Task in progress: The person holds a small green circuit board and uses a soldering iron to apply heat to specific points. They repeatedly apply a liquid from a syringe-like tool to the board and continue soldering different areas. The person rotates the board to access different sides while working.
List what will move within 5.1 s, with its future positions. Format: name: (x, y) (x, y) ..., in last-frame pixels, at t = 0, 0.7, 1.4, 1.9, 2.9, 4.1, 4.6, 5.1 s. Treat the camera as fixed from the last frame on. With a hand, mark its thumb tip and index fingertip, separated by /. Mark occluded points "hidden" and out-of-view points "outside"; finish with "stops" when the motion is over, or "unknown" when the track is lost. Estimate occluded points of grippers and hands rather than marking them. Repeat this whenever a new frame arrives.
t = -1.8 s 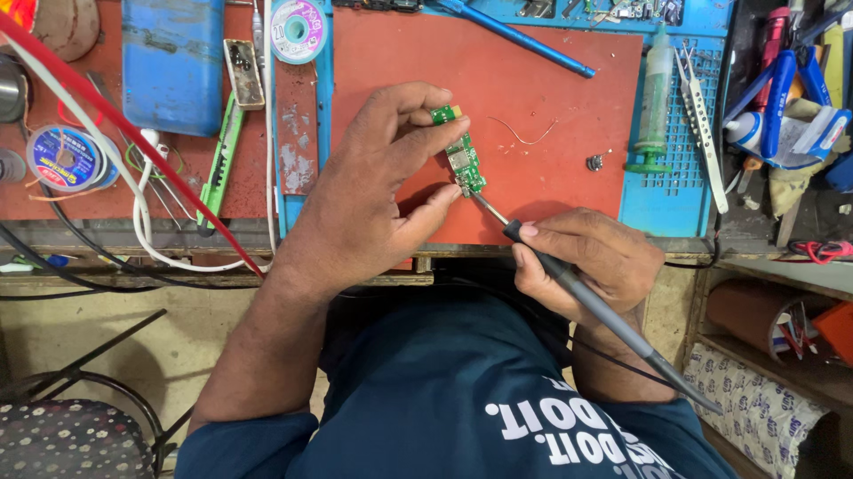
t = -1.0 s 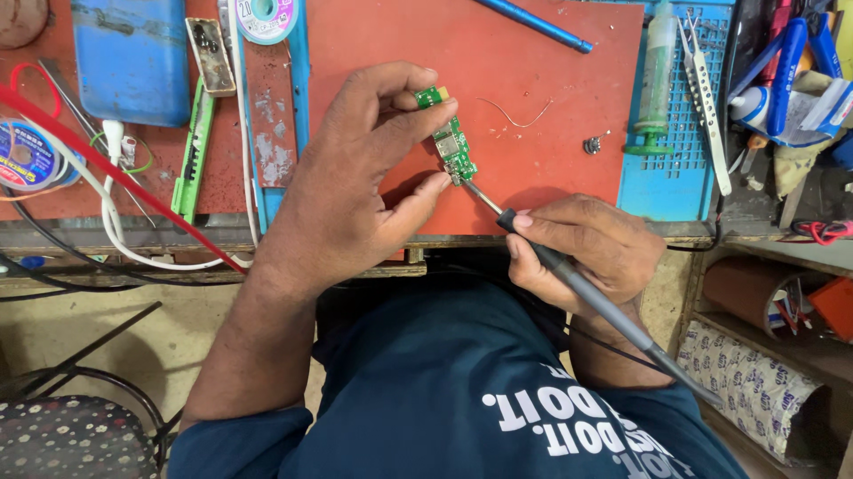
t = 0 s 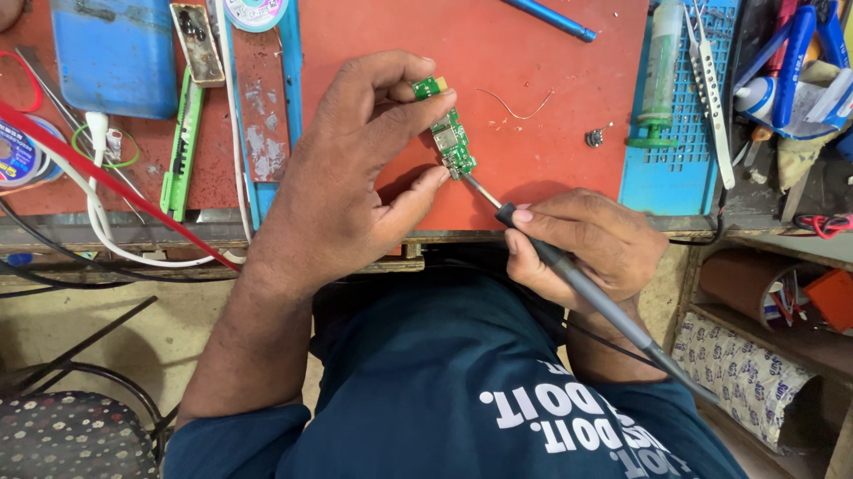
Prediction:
small green circuit board: (446, 126) (448, 124) (446, 127) (447, 127) (450, 128) (445, 164) (451, 151) (455, 153)
grey soldering iron: (582, 282) (581, 279) (581, 281) (582, 282) (723, 258) (698, 252) (677, 252) (655, 233)
green flux syringe: (660, 69) (660, 69) (660, 69) (660, 69) (660, 69) (626, 171) (583, 188) (560, 179)
left hand: (444, 175)/(451, 102) (444, 172)/(445, 109) (442, 174)/(442, 113) (443, 174)/(443, 113) (448, 187)/(451, 103) (455, 214)/(436, 132) (458, 218)/(455, 142) (456, 220)/(445, 105)
right hand: (510, 229)/(525, 211) (506, 226)/(524, 210) (506, 227)/(523, 211) (506, 229)/(523, 209) (678, 201)/(715, 146) (672, 202)/(722, 194) (656, 196)/(710, 198) (630, 175)/(682, 177)

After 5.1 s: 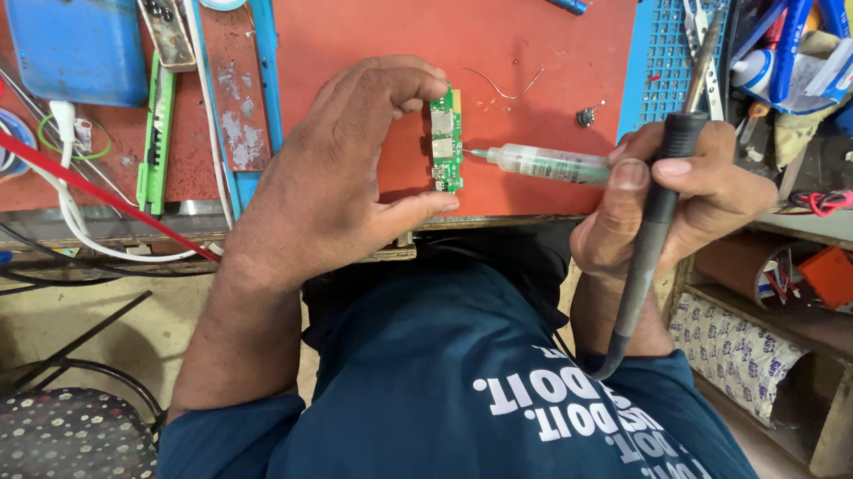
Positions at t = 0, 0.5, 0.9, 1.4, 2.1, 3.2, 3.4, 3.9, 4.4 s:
grey soldering iron: (656, 220) (659, 216) (660, 221) (657, 210) (656, 206) (653, 212) (707, 220) (754, 209) (653, 254)
green flux syringe: (557, 165) (555, 165) (555, 168) (554, 160) (553, 155) (552, 158) (591, 152) (696, 72) (689, 73)
left hand: (449, 210)/(435, 89) (451, 210)/(436, 91) (451, 209)/(436, 92) (450, 206)/(439, 88) (447, 206)/(439, 92) (452, 207)/(439, 88) (451, 206)/(444, 89) (441, 199)/(435, 126) (461, 195)/(448, 133)
right hand: (629, 159)/(684, 160) (630, 156)/(686, 157) (629, 164)/(685, 167) (630, 151)/(684, 156) (631, 144)/(679, 146) (626, 151)/(677, 157) (679, 164)/(736, 168) (731, 146)/(798, 110) (567, 193)/(597, 178)

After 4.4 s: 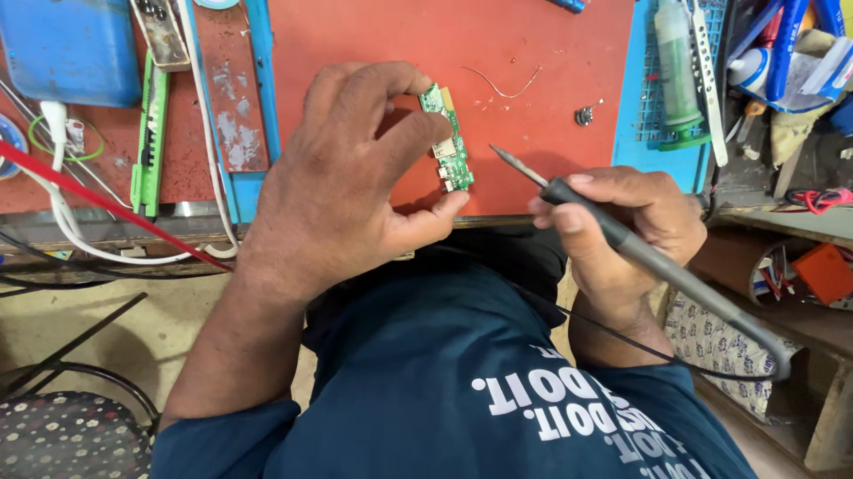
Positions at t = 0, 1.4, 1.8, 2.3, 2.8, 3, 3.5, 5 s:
grey soldering iron: (646, 255) (639, 254) (625, 273) (615, 264) (615, 266) (616, 267) stops
left hand: (454, 198)/(440, 137) (449, 204)/(445, 149) (449, 207)/(440, 159) (453, 204)/(447, 157) (458, 206)/(446, 155) (450, 211)/(441, 161) (458, 206)/(447, 155) (458, 203)/(451, 149)
right hand: (560, 196)/(590, 180) (554, 199)/(577, 179) (519, 196)/(531, 187) (512, 190)/(525, 180) (509, 188)/(525, 182) (512, 192)/(526, 182) stops

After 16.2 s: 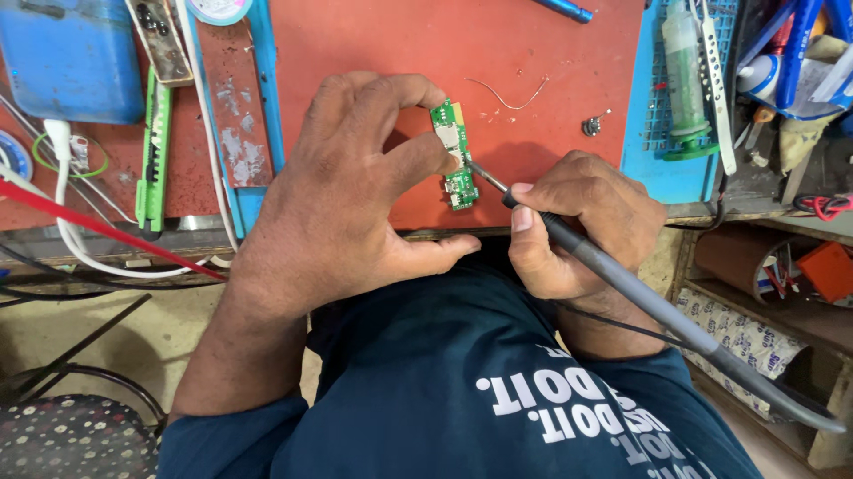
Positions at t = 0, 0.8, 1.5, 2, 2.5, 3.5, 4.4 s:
grey soldering iron: (624, 281) (617, 278) (619, 279) (619, 279) (622, 278) (619, 280) (670, 251)
left hand: (463, 245)/(445, 161) (464, 246)/(444, 162) (468, 249)/(449, 160) (460, 248)/(442, 164) (463, 250)/(443, 164) (462, 248)/(443, 159) (462, 225)/(425, 149)
right hand: (516, 195)/(529, 192) (513, 194)/(528, 192) (518, 194)/(531, 191) (519, 197)/(531, 194) (519, 196)/(530, 192) (517, 200)/(532, 194) (587, 181)/(597, 166)

